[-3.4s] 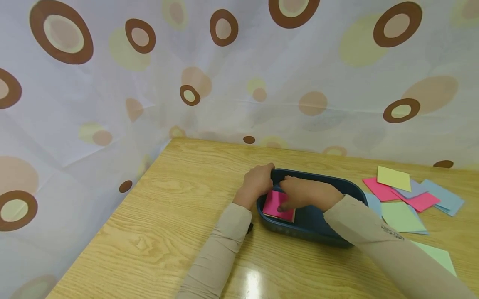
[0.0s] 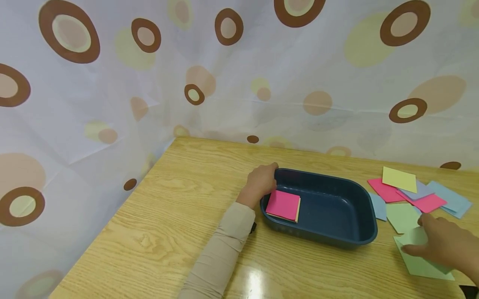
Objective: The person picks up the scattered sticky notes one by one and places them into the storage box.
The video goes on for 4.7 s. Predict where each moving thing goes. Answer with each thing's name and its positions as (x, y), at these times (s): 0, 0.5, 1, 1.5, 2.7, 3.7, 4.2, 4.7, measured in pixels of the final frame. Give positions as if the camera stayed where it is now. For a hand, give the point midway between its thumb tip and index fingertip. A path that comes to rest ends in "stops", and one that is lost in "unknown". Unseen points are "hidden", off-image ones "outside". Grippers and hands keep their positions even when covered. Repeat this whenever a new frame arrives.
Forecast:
light green sticky note: hidden (378, 202) (322, 194) (291, 199) (277, 205) (280, 203) stops

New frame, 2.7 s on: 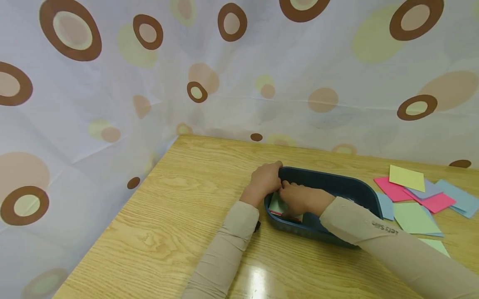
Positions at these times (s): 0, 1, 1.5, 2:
right hand: (284, 203) (301, 207) unknown

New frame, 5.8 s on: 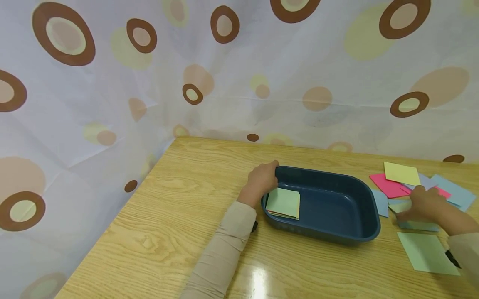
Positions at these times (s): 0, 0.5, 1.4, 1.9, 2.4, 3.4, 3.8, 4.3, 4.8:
light green sticky note: hidden (402, 192) (311, 187) (284, 197) (278, 201) (277, 202) (279, 203) stops

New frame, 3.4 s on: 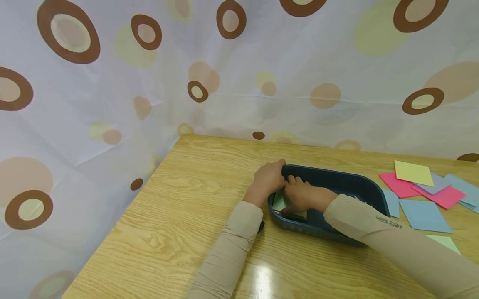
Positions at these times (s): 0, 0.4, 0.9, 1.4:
right hand: (285, 199) (290, 198) (292, 199) (298, 203)

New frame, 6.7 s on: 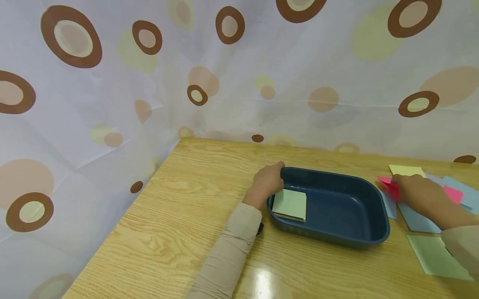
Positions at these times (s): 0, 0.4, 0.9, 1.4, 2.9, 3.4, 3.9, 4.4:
pink sticky note: (391, 188) (395, 200) (394, 199) (394, 198) (393, 192) (393, 171) (329, 182) (290, 201)
right hand: (398, 189) (396, 207) unknown

